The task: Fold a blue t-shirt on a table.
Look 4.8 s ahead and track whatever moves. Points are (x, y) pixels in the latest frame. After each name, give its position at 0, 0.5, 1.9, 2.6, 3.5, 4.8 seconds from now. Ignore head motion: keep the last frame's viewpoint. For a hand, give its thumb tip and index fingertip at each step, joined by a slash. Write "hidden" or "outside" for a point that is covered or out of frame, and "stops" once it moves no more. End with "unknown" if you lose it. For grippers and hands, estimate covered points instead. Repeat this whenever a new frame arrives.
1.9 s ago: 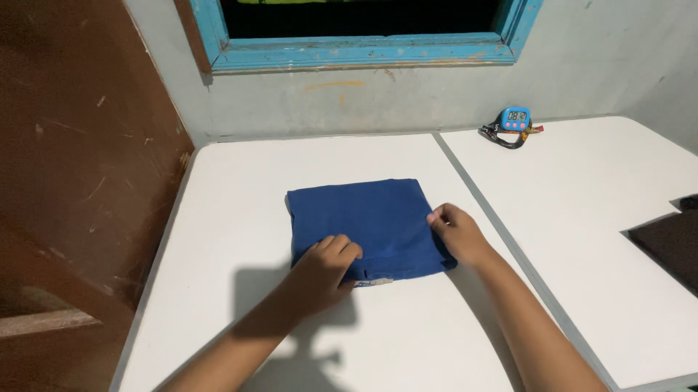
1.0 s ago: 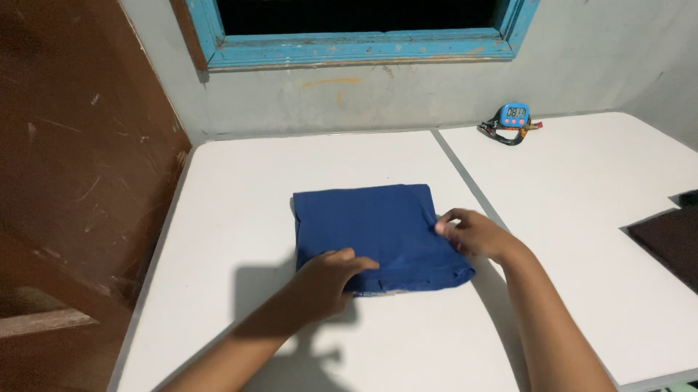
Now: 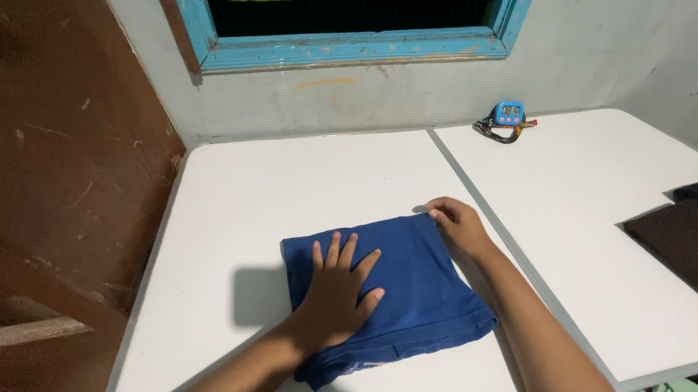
right hand: (432, 211)/(430, 211) (421, 222)/(425, 218) (421, 218)/(423, 216) (427, 227)/(429, 222) (426, 225)/(433, 221) (374, 264)/(375, 229)

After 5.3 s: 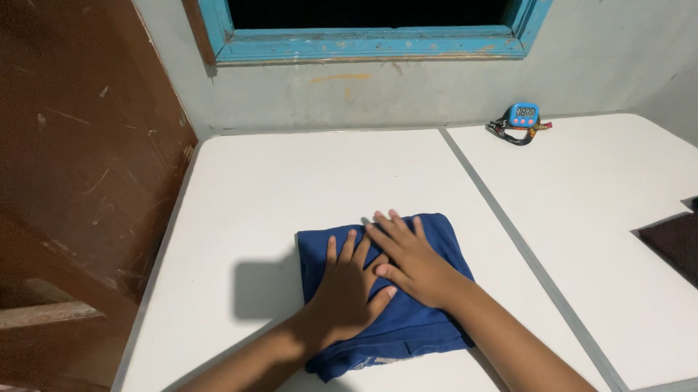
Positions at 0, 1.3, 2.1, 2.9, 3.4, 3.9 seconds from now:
blue t-shirt: (384, 292) (386, 292) (386, 285) (341, 229) stops
left hand: (392, 291)/(387, 249) (393, 290)/(389, 248) (416, 355)/(424, 302) (358, 273)/(359, 246) (351, 270)/(348, 248) (329, 255)/(338, 254)
right hand: (375, 267)/(369, 225) (406, 232)/(405, 212) (406, 233)/(406, 211) (403, 258)/(403, 239) (414, 245)/(416, 234) (422, 238)/(422, 236)

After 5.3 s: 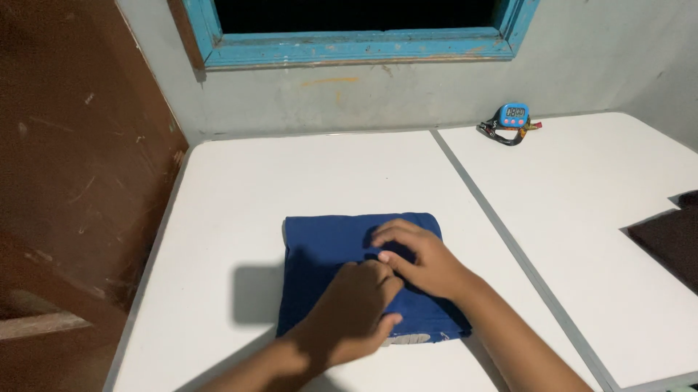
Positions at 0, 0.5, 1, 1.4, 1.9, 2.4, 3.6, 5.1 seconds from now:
left hand: (398, 323)/(393, 293) (408, 347)/(412, 295) (408, 344)/(411, 293) (408, 344)/(413, 293) (408, 345)/(412, 295) (407, 345)/(412, 294) (411, 346)/(416, 296) (356, 275)/(339, 230)
right hand: (381, 256)/(380, 252) (372, 259)/(356, 237) (385, 238)/(388, 206) (430, 209)/(425, 205) (433, 214)/(421, 214) (433, 229)/(420, 214) (459, 198)/(455, 197) (390, 239)/(395, 209)

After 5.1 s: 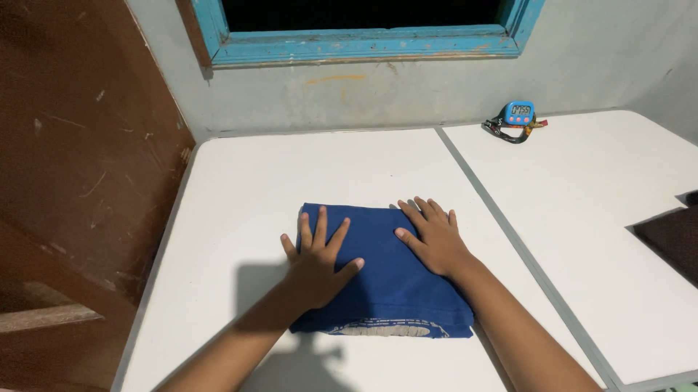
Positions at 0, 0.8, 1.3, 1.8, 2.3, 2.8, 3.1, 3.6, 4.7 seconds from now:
left hand: (363, 267)/(346, 223) (360, 262)/(343, 221) (361, 261)/(343, 221) (361, 261)/(343, 221) (361, 261)/(343, 219) (361, 260)/(344, 220) (361, 260)/(344, 220) (364, 261)/(345, 220) (308, 233)/(298, 210)
right hand: (397, 232)/(401, 203) (376, 253)/(369, 223) (388, 237)/(389, 209) (411, 220)/(422, 197) (379, 252)/(374, 218) (395, 232)/(392, 205) (412, 218)/(418, 199) (396, 236)/(403, 199) (437, 214)/(445, 202)

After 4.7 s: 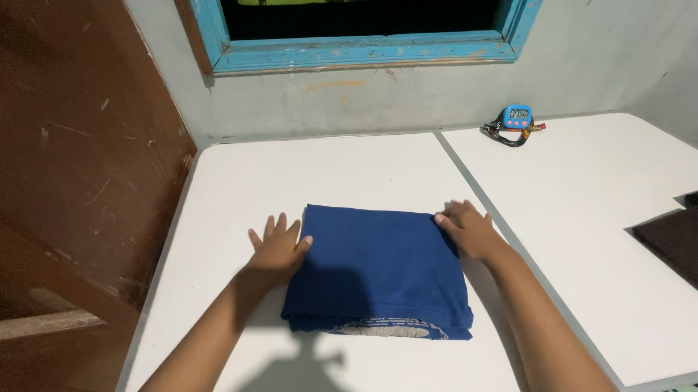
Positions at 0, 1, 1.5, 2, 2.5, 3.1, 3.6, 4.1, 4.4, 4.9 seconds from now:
blue t-shirt: (380, 270) (375, 266) (389, 272) (368, 245) (347, 234) (343, 254) (343, 260) (344, 261) (344, 263) (353, 256)
left hand: (308, 239)/(299, 216) (314, 259)/(299, 269) (337, 319)/(364, 262) (357, 325)/(354, 244) (375, 247)/(359, 205) (348, 236)/(334, 211) (349, 244)/(336, 220) (351, 242)/(337, 219) (351, 245)/(339, 221) (417, 318)/(406, 254)
right hand: (436, 218)/(443, 207) (434, 254)/(446, 235) (422, 285)/(424, 264) (418, 255)/(399, 223) (381, 208)/(368, 188) (353, 237)/(358, 208) (355, 245)/(361, 219) (359, 244)/(363, 218) (372, 237)/(371, 216) (410, 225)/(407, 228)

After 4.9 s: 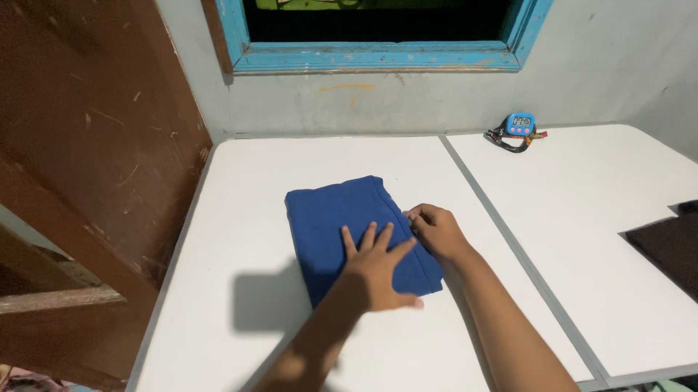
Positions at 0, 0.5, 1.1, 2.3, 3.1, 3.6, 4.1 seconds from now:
blue t-shirt: (356, 242) (354, 242) (352, 242) (365, 241) (366, 242) (372, 252) (372, 250)
left hand: (415, 299)/(407, 240) (403, 247)/(396, 242) (410, 257)/(403, 241) (447, 318)/(432, 275) (453, 318)/(450, 290) (443, 312)/(440, 273) (443, 310)/(442, 273)
right hand: (411, 215)/(408, 218) (413, 212)/(423, 238) (400, 225)/(398, 230) (421, 241)/(427, 211) (429, 256)/(429, 232) (432, 203)/(427, 224) (427, 199)/(419, 213)

